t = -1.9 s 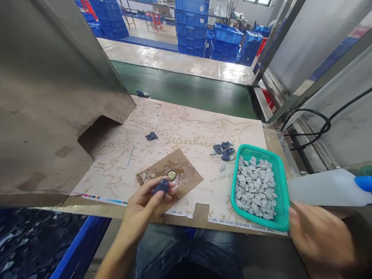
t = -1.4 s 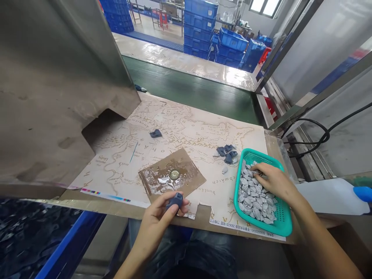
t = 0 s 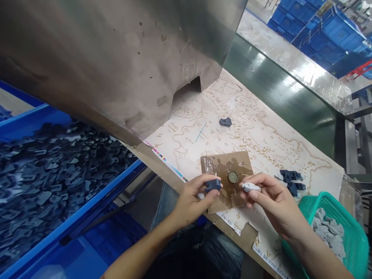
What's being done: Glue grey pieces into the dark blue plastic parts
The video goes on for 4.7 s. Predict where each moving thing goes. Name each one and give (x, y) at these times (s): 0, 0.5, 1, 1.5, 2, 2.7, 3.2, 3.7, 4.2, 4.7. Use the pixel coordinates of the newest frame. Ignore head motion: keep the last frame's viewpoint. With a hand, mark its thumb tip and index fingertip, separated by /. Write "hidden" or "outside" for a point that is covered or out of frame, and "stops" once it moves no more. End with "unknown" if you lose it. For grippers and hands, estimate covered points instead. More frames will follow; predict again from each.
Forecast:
dark blue plastic part: (212, 185) (213, 185) (224, 188) (232, 195) (230, 197) (251, 158) (314, 124) stops
small grey plastic piece: (251, 187) (238, 178) (259, 184) (257, 192) (252, 195) (277, 162) (345, 130) stops
dark blue plastic part: (226, 122) (226, 122) (226, 122) (226, 122) (226, 122) (226, 122) (229, 118) (238, 132) (230, 124) (235, 127)
small grey plastic piece: hidden hidden hidden hidden hidden hidden hidden hidden (340, 216) (242, 180)
left hand: (218, 190)/(220, 182) (219, 189)/(221, 184) (226, 193)/(232, 182) (236, 200)/(236, 190) (234, 202)/(237, 190) (245, 169)/(249, 145) (229, 124)/(231, 119) (243, 137)/(241, 130) (243, 126)/(237, 126) (239, 128)/(239, 132)
right hand: (246, 187)/(244, 185) (239, 180)/(234, 179) (260, 185)/(256, 186) (256, 195)/(254, 196) (246, 200)/(249, 201) (260, 154)/(259, 155) (321, 128)/(325, 131) (322, 217)/(315, 215) (349, 216)/(333, 204) (242, 177)/(242, 183)

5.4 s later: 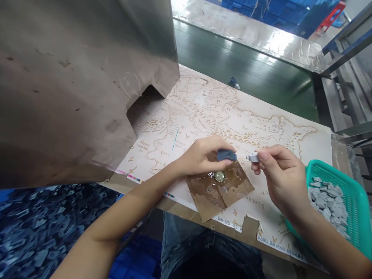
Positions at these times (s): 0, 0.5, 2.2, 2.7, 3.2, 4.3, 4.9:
dark blue plastic part: (226, 156) (229, 165) hidden hidden hidden (219, 60) (219, 60)
small grey plastic piece: (253, 158) (245, 164) hidden hidden hidden (234, 65) (234, 65)
left hand: (230, 159)/(234, 155) (232, 164)/(236, 163) unknown
right hand: (257, 150)/(259, 159) (245, 156)/(250, 165) unknown

